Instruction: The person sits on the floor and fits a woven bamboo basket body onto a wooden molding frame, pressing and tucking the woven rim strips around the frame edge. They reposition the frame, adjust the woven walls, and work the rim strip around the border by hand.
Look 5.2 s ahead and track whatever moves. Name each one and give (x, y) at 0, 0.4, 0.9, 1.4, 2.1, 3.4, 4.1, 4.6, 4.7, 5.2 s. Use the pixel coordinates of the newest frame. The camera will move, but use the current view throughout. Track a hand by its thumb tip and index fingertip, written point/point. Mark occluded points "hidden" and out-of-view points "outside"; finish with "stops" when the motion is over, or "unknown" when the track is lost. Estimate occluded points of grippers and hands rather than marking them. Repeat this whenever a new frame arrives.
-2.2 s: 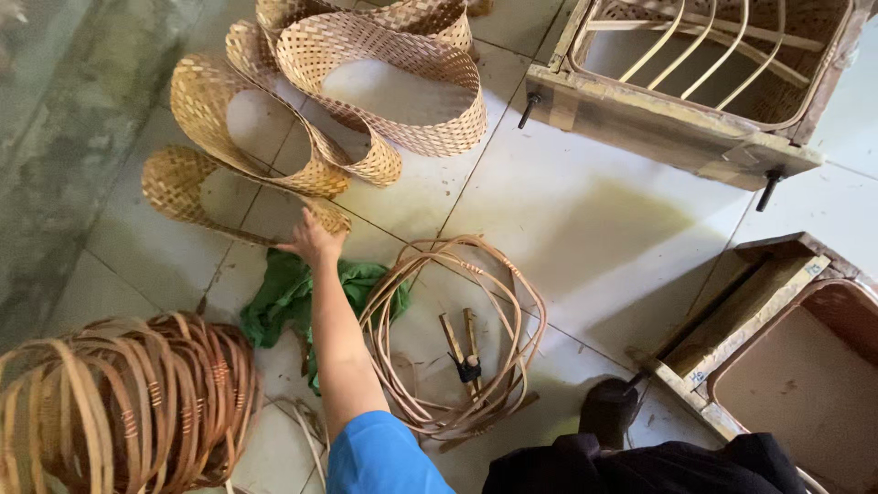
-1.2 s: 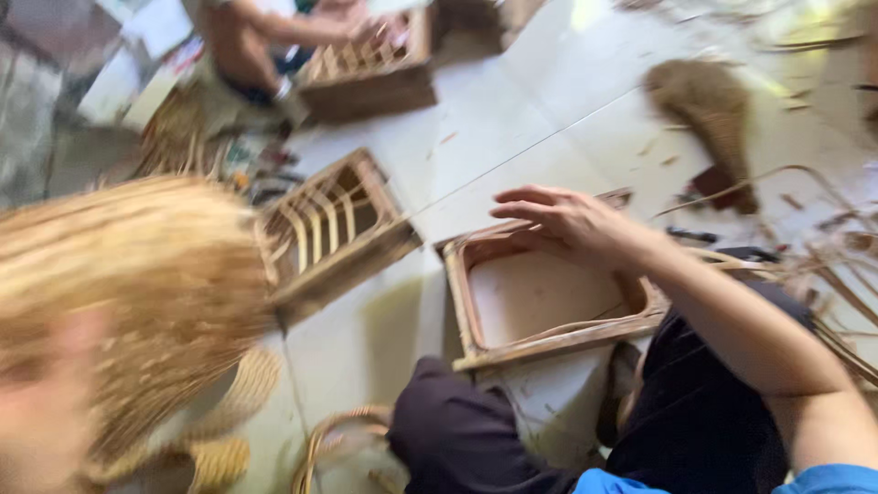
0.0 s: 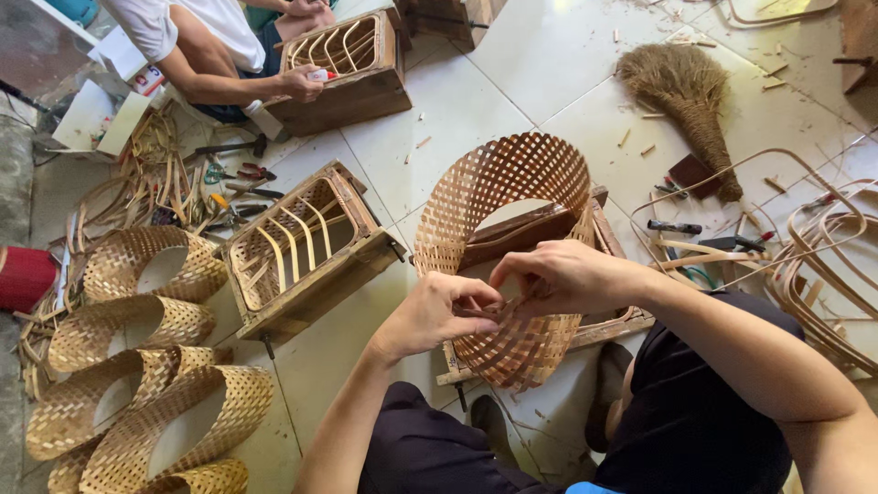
woven bamboo basket band: (503, 254) (504, 254) (500, 253) (498, 252) (505, 245) (479, 258) (513, 288) (514, 274) (514, 273) (522, 276)
left hand: (493, 328)/(500, 305) (493, 330)/(506, 317) (491, 314)/(502, 303) (497, 308)/(494, 277) (490, 295)/(501, 293) (448, 347)/(456, 340) (490, 357)/(506, 339) (487, 276)/(480, 237) (487, 272)/(481, 242) (353, 282)/(325, 278)
right hand: (521, 319)/(501, 295) (523, 322)/(511, 317) (521, 310)/(509, 300) (519, 302)/(510, 287) (523, 300)/(511, 287) (554, 263)/(505, 228) (499, 271)/(483, 261) (513, 248)/(511, 247) (513, 258)/(513, 252) (523, 264)/(522, 256)

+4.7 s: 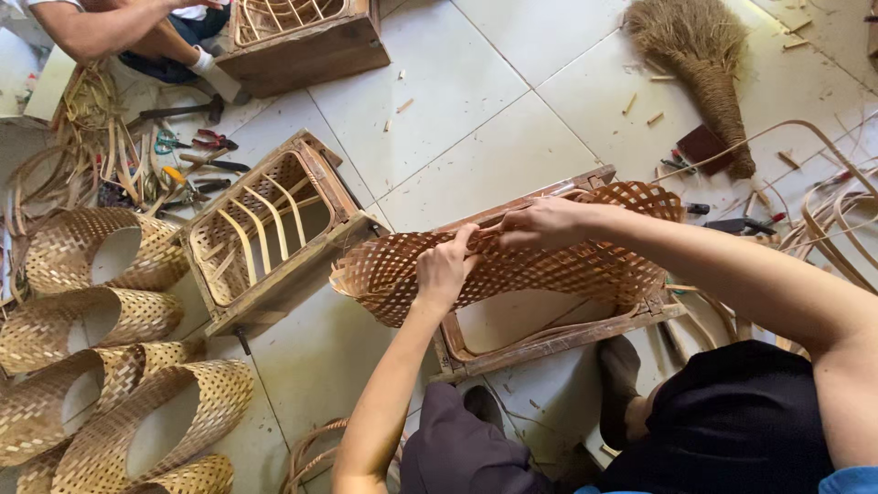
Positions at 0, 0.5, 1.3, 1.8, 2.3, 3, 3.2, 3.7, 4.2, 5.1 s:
woven bamboo basket band: (508, 257) (517, 260) (465, 287) (546, 280) (535, 288) (524, 295) (525, 298) (531, 291) (533, 284) (523, 289)
left hand: (479, 256)/(472, 223) (330, 274)/(298, 269) (300, 321)/(312, 293) (419, 294)/(422, 269) (435, 292)/(450, 289) (466, 291)/(436, 299) (486, 304)/(458, 267) (506, 298)/(505, 277) (509, 293)/(512, 285) (540, 310)/(525, 283)
right hand: (508, 241)/(507, 233) (517, 247)/(517, 238) (487, 274)/(481, 268) (554, 269)/(544, 260) (541, 276)/(536, 273) (518, 286)/(520, 285) (517, 286)/(519, 284) (522, 286)/(524, 283) (619, 267)/(633, 232) (601, 268)/(601, 257)

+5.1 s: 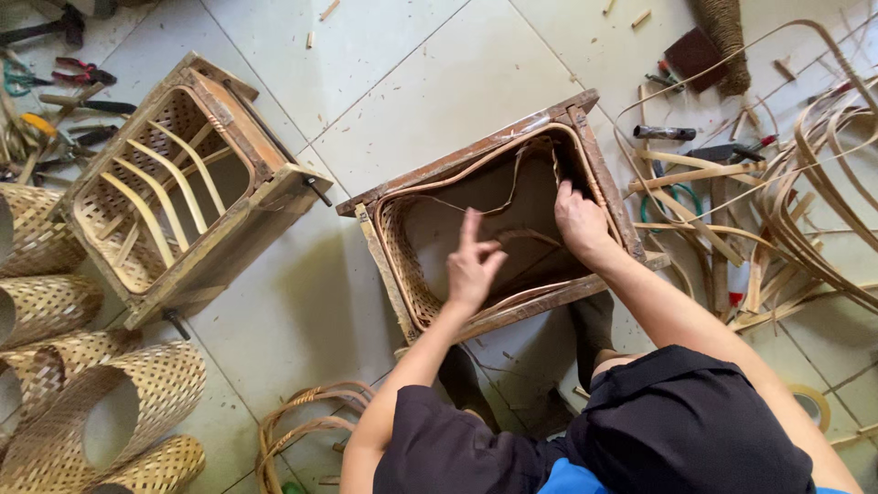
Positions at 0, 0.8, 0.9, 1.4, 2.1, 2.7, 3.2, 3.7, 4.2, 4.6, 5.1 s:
woven bamboo basket band: (487, 226) (498, 232) (498, 233) (491, 241) (492, 241) (496, 245) stops
left hand: (506, 251)/(489, 224) (388, 207)/(371, 181) (402, 219)/(379, 191) (483, 343)/(459, 306) (542, 332)/(536, 277) (507, 185)/(476, 138) (497, 183)/(474, 146) (494, 180)/(468, 160) (490, 182)/(460, 171) (535, 313)/(515, 253) (528, 344)/(524, 295)
right hand: (569, 198)/(569, 185) (474, 196)/(462, 183) (480, 201)/(469, 187) (541, 237)/(530, 223) (552, 159)/(544, 115) (489, 172)/(484, 154) (488, 239)/(489, 229) (467, 210)/(469, 204) (471, 202)/(471, 199) (506, 299)/(504, 304) (502, 318)/(493, 312)

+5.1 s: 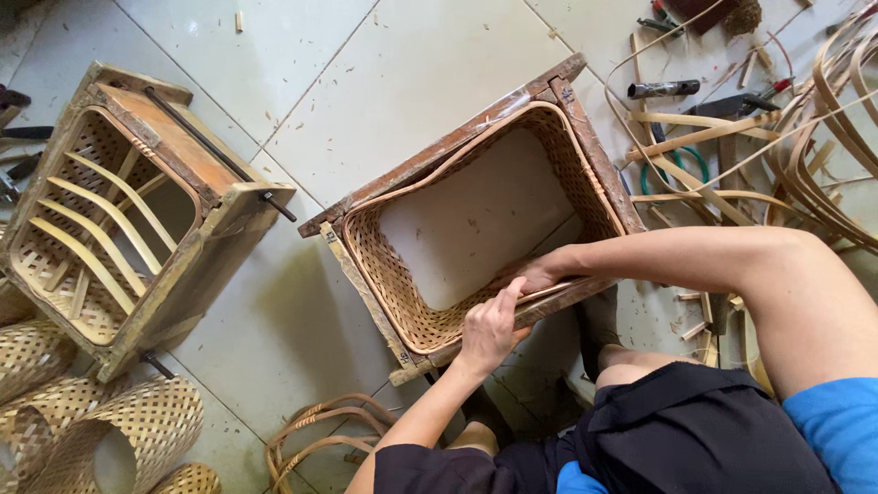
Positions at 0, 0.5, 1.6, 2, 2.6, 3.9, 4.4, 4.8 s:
thin bamboo rim hoop: (741, 75) (741, 75) (741, 75) (741, 75) (741, 75) (477, 133) (491, 212) (483, 209)
left hand: (531, 327)/(520, 277) (529, 329)/(516, 289) (529, 327)/(513, 290) (523, 333)/(509, 297) (523, 332)/(515, 300) (531, 253)/(547, 227) (546, 263)/(556, 251) (521, 274)/(530, 260)
right hand: (500, 298)/(490, 291) (513, 286)/(513, 283) (537, 305)/(524, 287) (545, 318)/(527, 305) (553, 320)/(524, 303) (717, 104)/(669, 141) (501, 130)/(500, 117) (504, 111)/(519, 89)

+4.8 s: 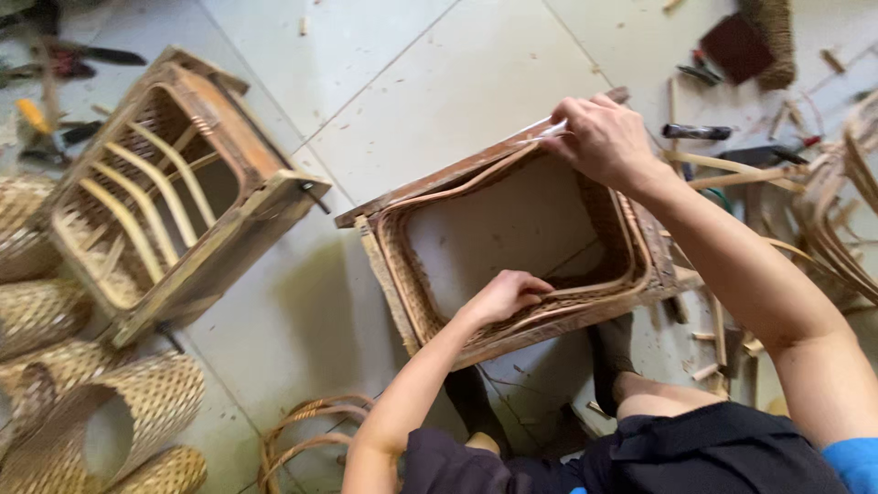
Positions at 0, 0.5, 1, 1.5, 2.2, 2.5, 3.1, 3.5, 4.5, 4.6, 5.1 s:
left hand: (536, 300)/(547, 287) (522, 275)/(523, 274) (466, 207)/(473, 186) (470, 194)/(469, 192) (453, 316)/(448, 313) (456, 313)/(452, 315) (525, 333)/(523, 318) (521, 335)/(525, 321) (435, 198)/(432, 192) (433, 199)/(430, 192) (438, 202)/(426, 180)
right hand: (542, 141)/(558, 122) (586, 149)/(574, 138) (588, 215)/(583, 183) (576, 229)/(565, 207) (521, 297)/(503, 286) (518, 280)/(507, 275) (548, 322)/(540, 315) (563, 334)/(532, 315) (472, 184)/(454, 176) (471, 184)/(450, 175) (477, 173)/(447, 147)

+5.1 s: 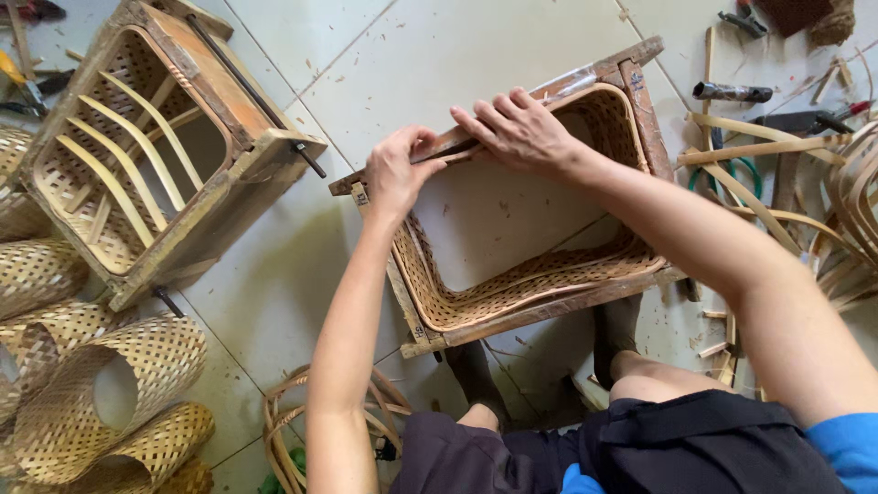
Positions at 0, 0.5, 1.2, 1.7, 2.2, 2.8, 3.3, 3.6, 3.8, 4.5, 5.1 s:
thin bamboo rim hoop: hidden hidden hidden outside (692, 126) (548, 175) (526, 170) (526, 172) (525, 174) (510, 189) (511, 194)
left hand: (443, 166)/(430, 141) (466, 146)/(436, 125) (450, 159)/(419, 145) (441, 179)/(412, 126) (447, 295)/(427, 270) (460, 304)/(455, 297) (481, 319)/(455, 298) (480, 321)/(456, 306) (477, 322)/(457, 309) (478, 329)/(454, 315) (473, 330)/(452, 313)
right hand: (486, 133)/(454, 104) (478, 131)/(470, 99) (691, 116)/(688, 92) outside (621, 258)/(610, 249) (540, 310)/(515, 292) (522, 289)/(509, 283) (525, 293)/(508, 288) (549, 235)/(520, 237) (634, 100)/(627, 86) (655, 287)/(632, 231)

